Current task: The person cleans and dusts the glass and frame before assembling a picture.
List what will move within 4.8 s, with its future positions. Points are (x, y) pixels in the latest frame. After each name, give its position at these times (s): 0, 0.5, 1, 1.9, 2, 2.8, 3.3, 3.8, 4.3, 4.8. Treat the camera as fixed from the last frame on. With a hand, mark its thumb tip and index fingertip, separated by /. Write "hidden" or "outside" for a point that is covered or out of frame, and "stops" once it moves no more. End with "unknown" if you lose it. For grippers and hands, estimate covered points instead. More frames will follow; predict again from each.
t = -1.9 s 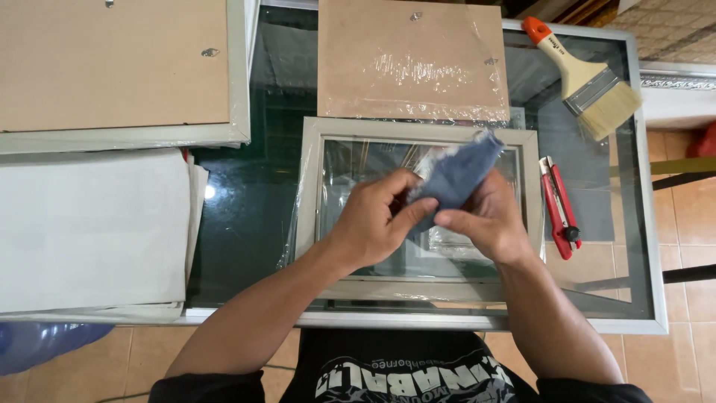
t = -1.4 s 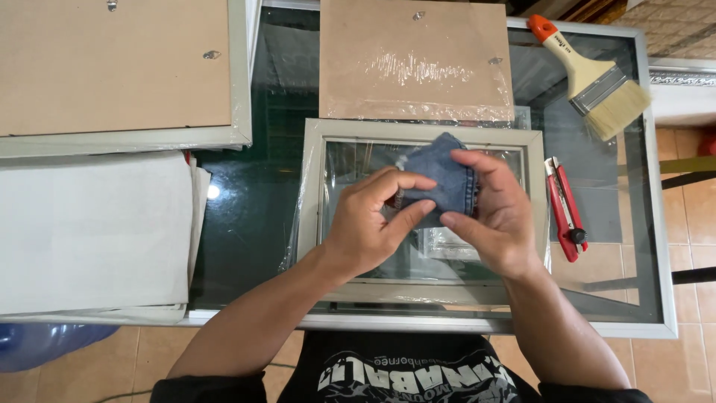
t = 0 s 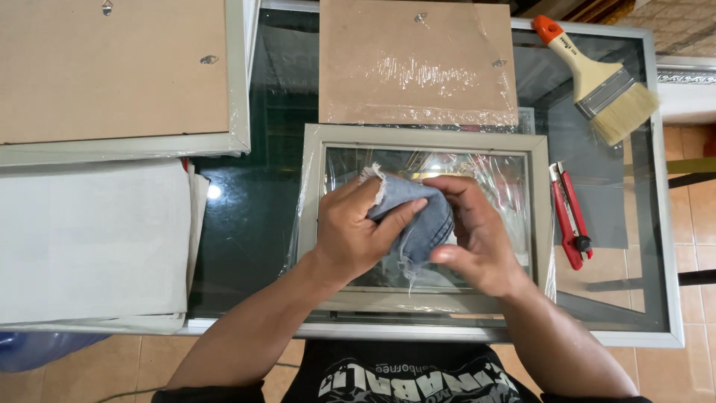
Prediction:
blue denim cloth: (414, 215) (453, 196) (431, 189) (505, 173) (475, 175) (461, 171) (460, 192) (401, 253) (376, 266) (368, 260)
left hand: (421, 206)/(403, 195) (431, 230)/(438, 198) (411, 207)/(415, 184) (310, 124)/(309, 119) (317, 123)/(313, 123) (324, 124)/(315, 123) stops
right hand: (423, 246)/(430, 184) (448, 191)/(457, 181) (434, 205)/(444, 188) (505, 175)/(522, 168) (476, 176)/(489, 162) (462, 180)/(470, 174) (459, 203)/(471, 194) (413, 263)/(407, 245) (395, 271)/(388, 254) (382, 268)/(379, 256)

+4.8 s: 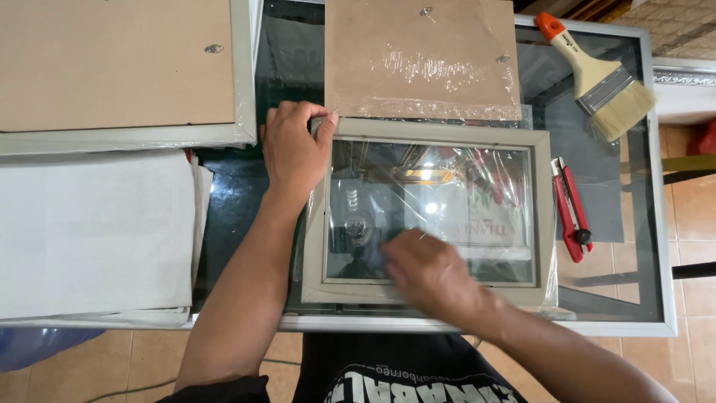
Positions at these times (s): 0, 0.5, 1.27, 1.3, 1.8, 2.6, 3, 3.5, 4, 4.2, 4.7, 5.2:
blue denim cloth: (377, 256) (377, 218) (337, 224) (338, 203) (513, 175) (477, 197) (390, 206) (512, 245) (333, 256) (348, 179) (368, 222) (392, 264)
right hand: (391, 264)/(389, 252) (389, 234)/(386, 223) (352, 230)/(347, 218) (348, 213)/(346, 202) (513, 176)/(532, 173) (470, 203)/(487, 194) (393, 216)/(401, 211) (528, 254)/(514, 235) (355, 256)/(330, 248) (376, 180)/(353, 175) (392, 229)/(373, 216) (413, 273)/(398, 257)

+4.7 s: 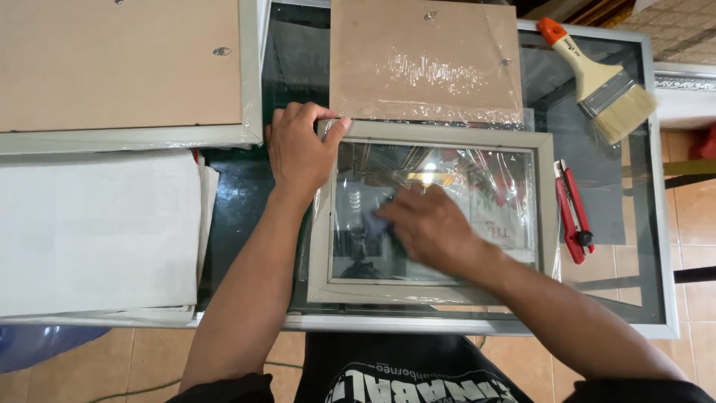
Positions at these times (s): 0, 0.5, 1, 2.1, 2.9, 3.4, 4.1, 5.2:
blue denim cloth: (376, 223) (399, 265) (410, 265) (477, 213) (518, 272) (347, 258) (431, 214) (354, 189)
right hand: (399, 230)/(381, 217) (420, 274)/(405, 258) (431, 276)/(417, 256) (493, 223)/(483, 204) (543, 271)/(521, 258) (372, 252)/(345, 250) (453, 218)/(430, 211) (370, 188)/(351, 183)

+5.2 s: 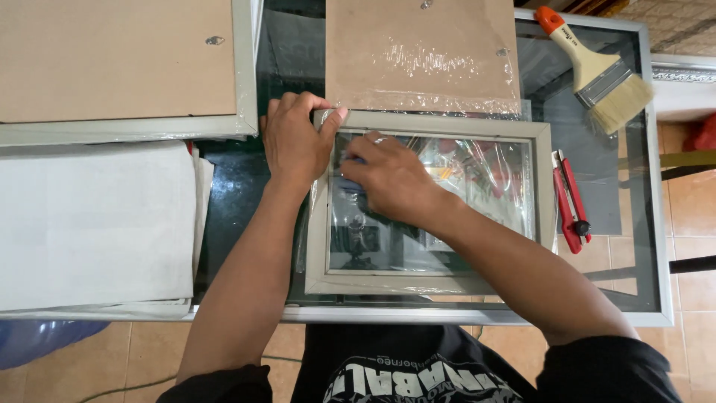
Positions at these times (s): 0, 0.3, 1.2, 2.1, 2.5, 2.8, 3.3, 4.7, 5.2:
blue denim cloth: (350, 180) (432, 178) (448, 153) (484, 169) (471, 153) (389, 256) (372, 255) (516, 206) (397, 262)
right hand: (366, 179)/(348, 175) (449, 177)/(431, 174) (449, 165)/(460, 158) (491, 179)/(491, 166) (473, 163)/(479, 152) (411, 253)/(399, 241) (392, 268)/(379, 253) (530, 210)/(523, 202) (419, 249)/(393, 253)

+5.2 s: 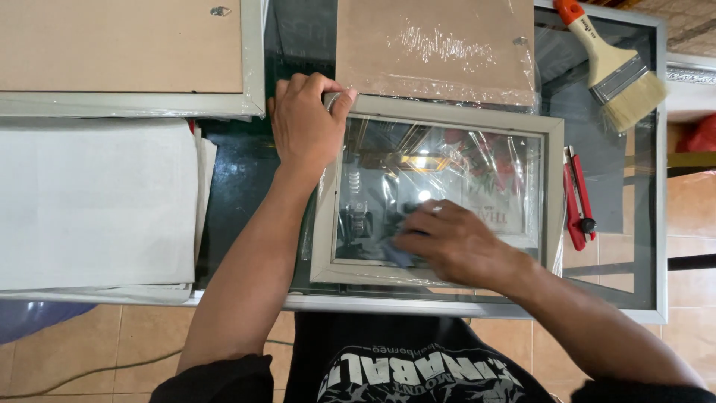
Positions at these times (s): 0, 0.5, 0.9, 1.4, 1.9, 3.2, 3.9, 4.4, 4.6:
blue denim cloth: (399, 250) (493, 250) (389, 218) (521, 205) (371, 181) (445, 147) (523, 154) (500, 178) (499, 155)
right hand: (423, 238)/(396, 240) (511, 250)/(497, 239) (406, 217)/(390, 208) (531, 211)/(518, 199) (389, 182)/(375, 172) (457, 155)/(452, 139) (537, 166)/(531, 150) (511, 189)/(509, 173) (505, 164)/(505, 150)

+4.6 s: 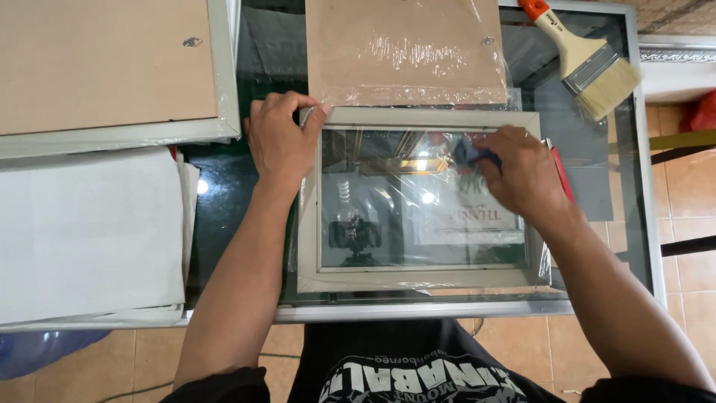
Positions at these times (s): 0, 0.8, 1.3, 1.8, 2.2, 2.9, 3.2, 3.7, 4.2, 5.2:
blue denim cloth: (471, 153) (410, 243) (376, 190) (329, 137) (333, 258) (373, 194) (427, 164) (340, 152) (326, 202) (390, 146)
left hand: (329, 108)/(313, 110) (327, 107)/(312, 108) (328, 108)/(313, 107) (311, 104)/(308, 108) (313, 102)/(307, 109) (317, 106)/(308, 110) stops
right hand: (478, 161)/(476, 147) (427, 256)/(415, 237) (395, 201)/(389, 190) (344, 146)/(341, 135) (356, 263)/(343, 256) (379, 205)/(385, 192) (429, 173)/(435, 160) (355, 160)/(342, 145) (344, 208)/(328, 201) (401, 153)/(392, 141)

